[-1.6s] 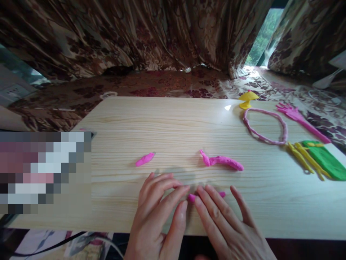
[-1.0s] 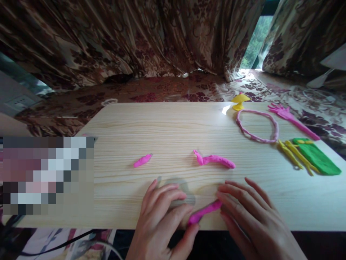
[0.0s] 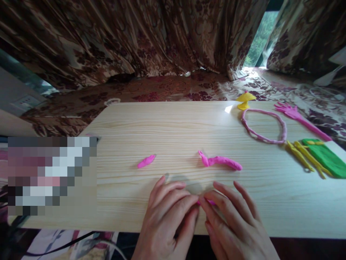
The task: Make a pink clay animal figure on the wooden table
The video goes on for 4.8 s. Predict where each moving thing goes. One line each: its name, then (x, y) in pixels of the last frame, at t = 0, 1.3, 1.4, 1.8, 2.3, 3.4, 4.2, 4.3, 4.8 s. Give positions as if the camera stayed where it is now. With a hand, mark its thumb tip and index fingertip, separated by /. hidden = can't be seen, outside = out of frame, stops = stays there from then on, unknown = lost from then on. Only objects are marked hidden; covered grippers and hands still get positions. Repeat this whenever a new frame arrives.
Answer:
rolled pink clay strip: (207, 202) (224, 205) (224, 208) (227, 213) (224, 212) (211, 209) (221, 208) (222, 213) (221, 218)
left hand: (188, 210)/(200, 201) (213, 236)/(213, 201) (209, 235)/(212, 205) (216, 240)/(215, 205) unknown
right hand: (215, 215)/(202, 202) (253, 223)/(242, 212) (253, 222)/(242, 212) (256, 223)/(245, 212) (242, 228)/(231, 222) (215, 232)/(211, 204) (256, 222)/(243, 204) (250, 224)/(238, 205) (247, 229)/(236, 212)

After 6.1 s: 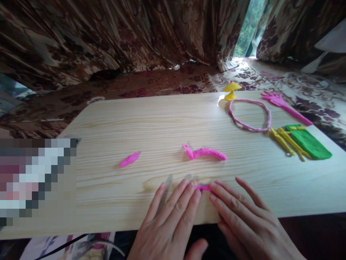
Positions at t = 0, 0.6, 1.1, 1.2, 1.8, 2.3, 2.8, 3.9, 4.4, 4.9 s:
rolled pink clay strip: (203, 188) (203, 194) (199, 200) (198, 201) (176, 219) (164, 181) hidden hidden hidden hidden
small pink clay piece: hidden hidden hidden hidden hidden (232, 194) (218, 196) (220, 201) (224, 208) (222, 208)
left hand: (196, 236)/(202, 201) (196, 198)/(202, 186) (195, 199)/(204, 201) (195, 201)/(204, 201) (196, 204)/(201, 215) (168, 181)/(175, 178) (185, 195)/(200, 189) (197, 201)/(207, 201) (202, 213)/(213, 202) (201, 212)/(214, 196)
right hand: (225, 226)/(212, 208) (223, 202)/(213, 191) (213, 205)/(201, 194) (214, 204)/(200, 196) (211, 209)/(200, 207) (221, 192)/(215, 184) (214, 197)/(216, 199) (220, 207)/(215, 201) (227, 216)/(225, 211) (227, 217)/(226, 209)

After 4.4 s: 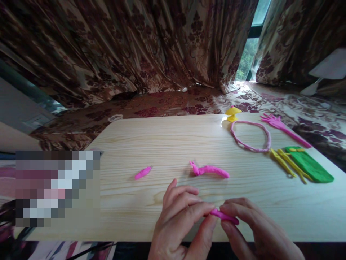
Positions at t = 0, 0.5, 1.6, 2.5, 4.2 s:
small pink clay piece: (224, 216) (222, 216) (213, 204) (219, 214) (213, 209)
left hand: (206, 221)/(215, 210) (205, 220)/(216, 204) (203, 212)/(209, 206) (207, 220)/(217, 212) (203, 203)/(217, 194)
right hand: (227, 225)/(224, 217) (227, 226)/(225, 215) (226, 217)/(216, 200) (225, 224)/(222, 212) (222, 216)/(209, 198)

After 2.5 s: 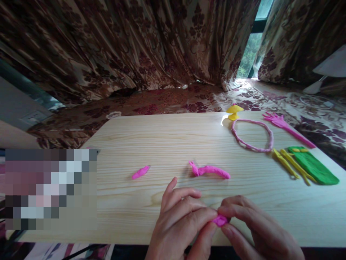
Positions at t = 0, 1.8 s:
small pink clay piece: (220, 220) (213, 215)
left hand: (207, 226)/(218, 219) (203, 209)/(218, 199)
right hand: (227, 231)/(223, 220) (223, 223)/(209, 203)

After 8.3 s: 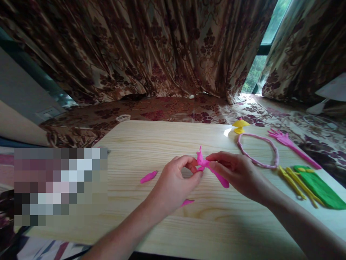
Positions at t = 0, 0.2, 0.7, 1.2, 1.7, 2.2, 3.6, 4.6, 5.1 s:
pink clay animal body: (210, 167) (209, 176) (209, 184) (208, 174) (207, 174) (206, 173) (208, 171) stops
small pink clay piece: (201, 169) (197, 178) (198, 185) (199, 177) (197, 177) hidden hidden hidden hidden
left hand: (199, 172)/(202, 172) (193, 180)/(193, 179) (197, 189)/(200, 189) (200, 182)/(203, 183) (199, 179)/(202, 179) (197, 177)/(201, 169) (194, 175)/(203, 175) (200, 175)/(203, 176) (190, 170)/(199, 164)
right hand: (210, 164)/(205, 164) (208, 171)/(202, 170) (207, 181)/(202, 186) (207, 177)/(204, 173) (208, 176)/(203, 172) (209, 177)/(206, 173) (211, 176)/(208, 171) stops

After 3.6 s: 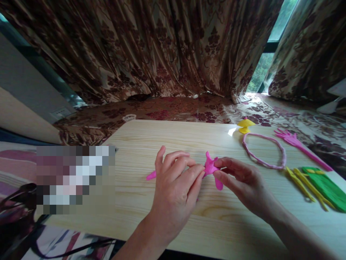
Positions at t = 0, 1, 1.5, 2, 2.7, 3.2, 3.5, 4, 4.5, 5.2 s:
left hand: (199, 173)/(208, 172) (205, 173)/(207, 174) (195, 168)/(203, 162) (201, 172)/(207, 168) (200, 170)/(207, 170) (204, 175)/(206, 173) (203, 174)/(208, 175) (200, 175)/(205, 173) (194, 163)/(200, 160) (201, 173)/(205, 177)

